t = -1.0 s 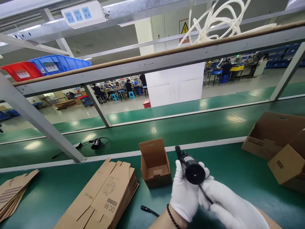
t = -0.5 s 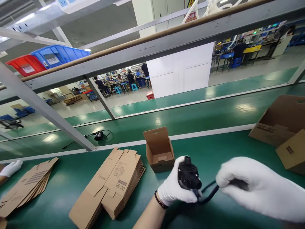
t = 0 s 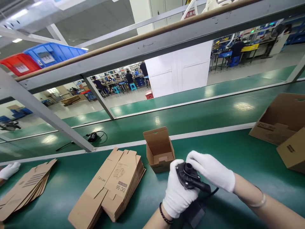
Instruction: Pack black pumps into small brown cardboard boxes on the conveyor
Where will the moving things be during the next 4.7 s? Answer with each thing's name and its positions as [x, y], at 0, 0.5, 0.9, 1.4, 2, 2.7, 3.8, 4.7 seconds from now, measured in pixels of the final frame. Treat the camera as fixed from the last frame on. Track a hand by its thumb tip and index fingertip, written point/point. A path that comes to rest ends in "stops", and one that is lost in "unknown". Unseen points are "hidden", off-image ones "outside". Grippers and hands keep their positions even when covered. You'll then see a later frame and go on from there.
black pump with cable: [190, 177] [186, 155] [168, 146] [173, 153] [170, 157] [174, 155] [169, 152] [171, 154]
small brown cardboard box: [160, 153] [160, 153] [169, 154] [171, 150] [170, 148] [172, 148] [173, 155] [173, 151]
left hand: [196, 187]/[184, 163] [157, 168]/[137, 156] [169, 172]/[148, 144] [172, 167]/[157, 141] [162, 166]/[148, 147] [167, 170]/[168, 160] [168, 170]/[170, 157] [166, 153]/[164, 153]
right hand: [187, 160]/[187, 166] [191, 159]/[183, 139] [171, 148]/[161, 137] [164, 159]/[164, 156] [167, 173]/[170, 169] [218, 187]/[200, 167] [171, 146]/[173, 144] [173, 155]/[175, 152]

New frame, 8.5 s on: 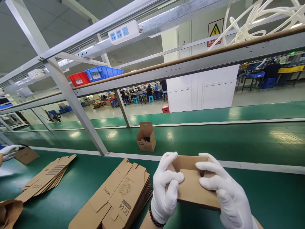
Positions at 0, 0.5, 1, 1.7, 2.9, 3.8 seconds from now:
small brown cardboard box: [193, 181] [200, 179] [162, 153] [151, 152] [190, 170] [183, 172]
left hand: [175, 177]/[184, 181] [202, 210]/[176, 154] [136, 152]/[141, 145] [130, 151]/[132, 145] [171, 165]/[171, 151] [167, 166]/[166, 164]
right hand: [219, 189]/[204, 189] [232, 184]/[208, 169] [198, 157]/[192, 149] [208, 152]/[207, 152] [212, 162]/[206, 157] [210, 163]/[212, 165]

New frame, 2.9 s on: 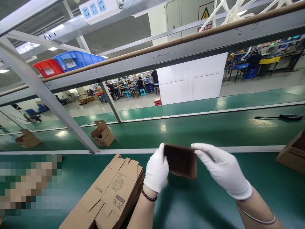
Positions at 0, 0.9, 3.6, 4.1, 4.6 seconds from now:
small brown cardboard box: [180, 161] [175, 163] [173, 162] [174, 161] [161, 169]
left hand: [163, 157]/[163, 143] [159, 158]/[158, 156] [165, 165]/[158, 170] [165, 165]/[158, 170] [152, 158]/[149, 167]
right hand: [200, 151]/[195, 146] [199, 150]/[201, 152] unknown

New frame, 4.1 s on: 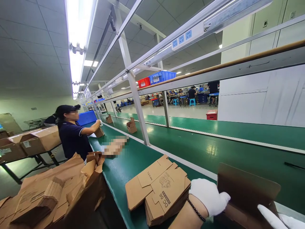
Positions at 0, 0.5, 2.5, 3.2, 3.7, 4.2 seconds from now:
small brown cardboard box: [245, 198] [222, 197] hidden [230, 183] stops
left hand: [230, 194]/[214, 194] [210, 176]/[201, 183] unknown

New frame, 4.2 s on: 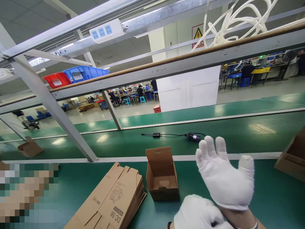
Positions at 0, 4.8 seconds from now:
right hand: [248, 152]/[223, 140] [207, 152]/[212, 148]

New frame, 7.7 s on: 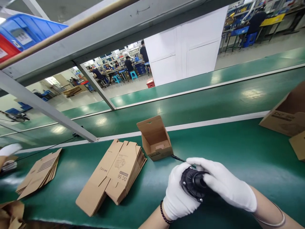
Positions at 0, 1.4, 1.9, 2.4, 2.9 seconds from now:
small brown cardboard box: [155, 140] [163, 139] [166, 136] stops
black pump with cable: [194, 183] [159, 134] [164, 141] [168, 146] [175, 141]
left hand: [199, 190]/[193, 167] [168, 154]/[151, 131] [169, 154]/[152, 133] [170, 153]/[153, 132] [172, 156]/[171, 144]
right hand: [198, 178]/[186, 164] [161, 137]/[155, 129] unknown

